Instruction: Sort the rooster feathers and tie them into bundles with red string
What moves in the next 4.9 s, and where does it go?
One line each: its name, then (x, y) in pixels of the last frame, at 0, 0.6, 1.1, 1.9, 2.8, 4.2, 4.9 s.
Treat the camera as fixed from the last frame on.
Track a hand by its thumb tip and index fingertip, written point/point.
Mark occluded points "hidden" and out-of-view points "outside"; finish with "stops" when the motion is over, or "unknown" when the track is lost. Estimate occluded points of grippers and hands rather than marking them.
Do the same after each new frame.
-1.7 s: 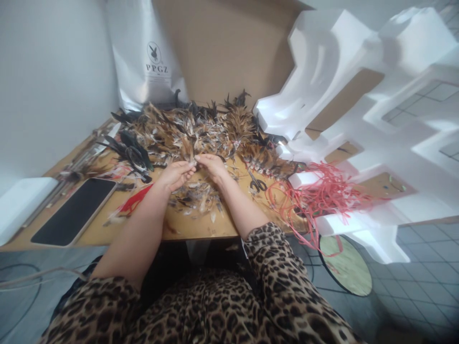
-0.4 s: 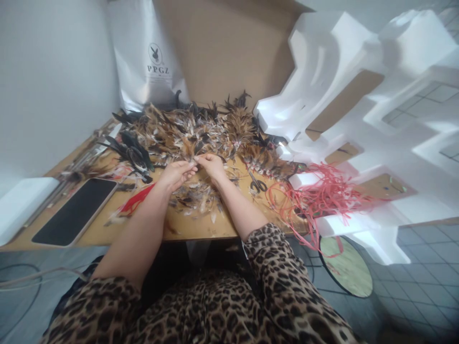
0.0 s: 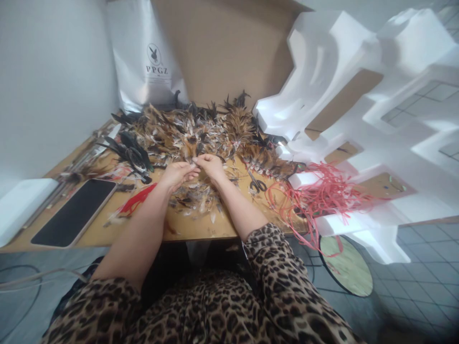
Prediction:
bunch of brown and black rooster feathers: (190, 151) (190, 151) (189, 151) (183, 149) (174, 146) stops
left hand: (197, 167)/(196, 169) (197, 167)/(197, 168) (194, 165)/(194, 166) (189, 162)/(190, 161) (183, 158)/(184, 158) stops
right hand: (193, 158)/(196, 162) (192, 160)/(195, 161) (192, 161)/(193, 160) (195, 162)/(195, 154) (213, 155)/(211, 154) (210, 149)/(210, 148) (212, 149)/(213, 143)

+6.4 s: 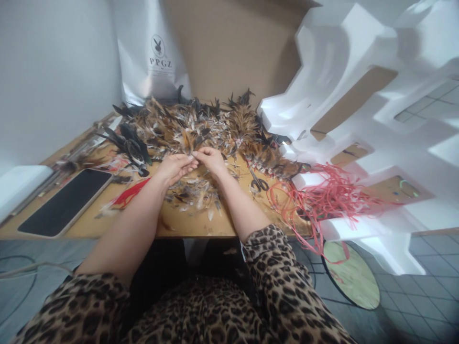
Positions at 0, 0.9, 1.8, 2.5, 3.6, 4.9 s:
right hand: (193, 152)/(196, 156) (224, 148)/(223, 149) (226, 148)/(224, 146) (210, 146)/(206, 144) (197, 149)/(199, 153) (195, 154)/(194, 156)

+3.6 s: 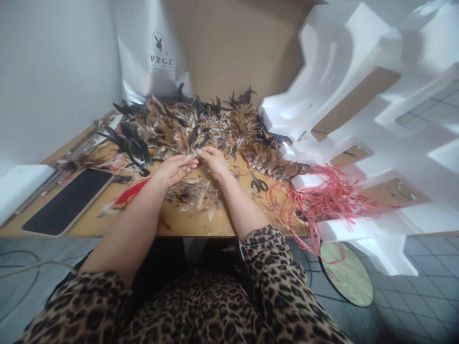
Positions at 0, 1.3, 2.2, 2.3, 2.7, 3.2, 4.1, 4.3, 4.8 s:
right hand: (197, 150)/(199, 153) (196, 154)/(194, 157) (196, 152)/(196, 153) (194, 153)/(195, 155) (198, 157)/(197, 158) (204, 150)/(203, 152) (192, 158)/(194, 158) (194, 155)/(196, 156) (194, 154)/(196, 155)

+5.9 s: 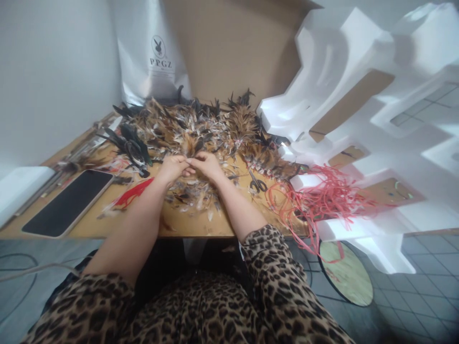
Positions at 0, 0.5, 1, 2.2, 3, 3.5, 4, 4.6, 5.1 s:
bunch of brown and black rooster feathers: (191, 146) (196, 145) (197, 145) (167, 131) (169, 133) (185, 144) (188, 140) (189, 143) (189, 143)
left hand: (195, 163)/(193, 165) (197, 164)/(197, 165) (194, 163)/(195, 165) (176, 146)/(176, 147) (177, 149)/(177, 149) (190, 158)/(189, 160) (192, 155)/(190, 158) (191, 159)/(191, 160) (194, 159)/(192, 162)
right hand: (188, 160)/(194, 164) (190, 155)/(198, 162) (194, 151)/(195, 157) (198, 168)/(197, 166) (196, 160)/(196, 161) (199, 156)/(196, 155) (194, 151)/(194, 158) (198, 153)/(200, 159) (195, 155)/(197, 160)

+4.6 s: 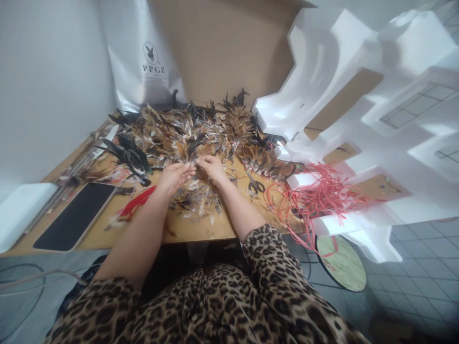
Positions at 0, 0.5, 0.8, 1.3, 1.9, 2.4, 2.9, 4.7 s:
left hand: (190, 166)/(191, 167) (193, 166)/(191, 169) (190, 166)/(190, 166) (193, 168)/(192, 169) (190, 166)/(189, 167) (193, 167)/(190, 170) (193, 167)/(190, 170) (199, 173)/(197, 178)

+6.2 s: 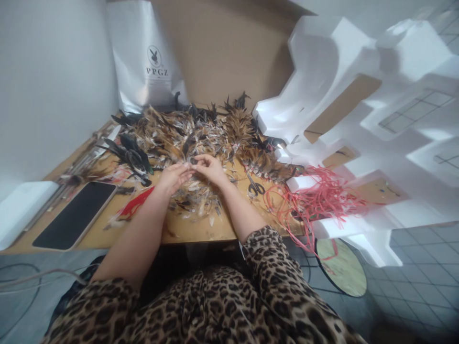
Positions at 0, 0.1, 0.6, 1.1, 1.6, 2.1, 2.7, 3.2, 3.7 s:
right hand: (192, 167)/(194, 160) (190, 171)/(191, 160) (189, 171)/(190, 164) (216, 161)/(212, 158) (216, 151)/(214, 150) (202, 156)/(199, 155) (198, 158)/(197, 160) (194, 164)/(195, 165) (197, 162)/(198, 164)

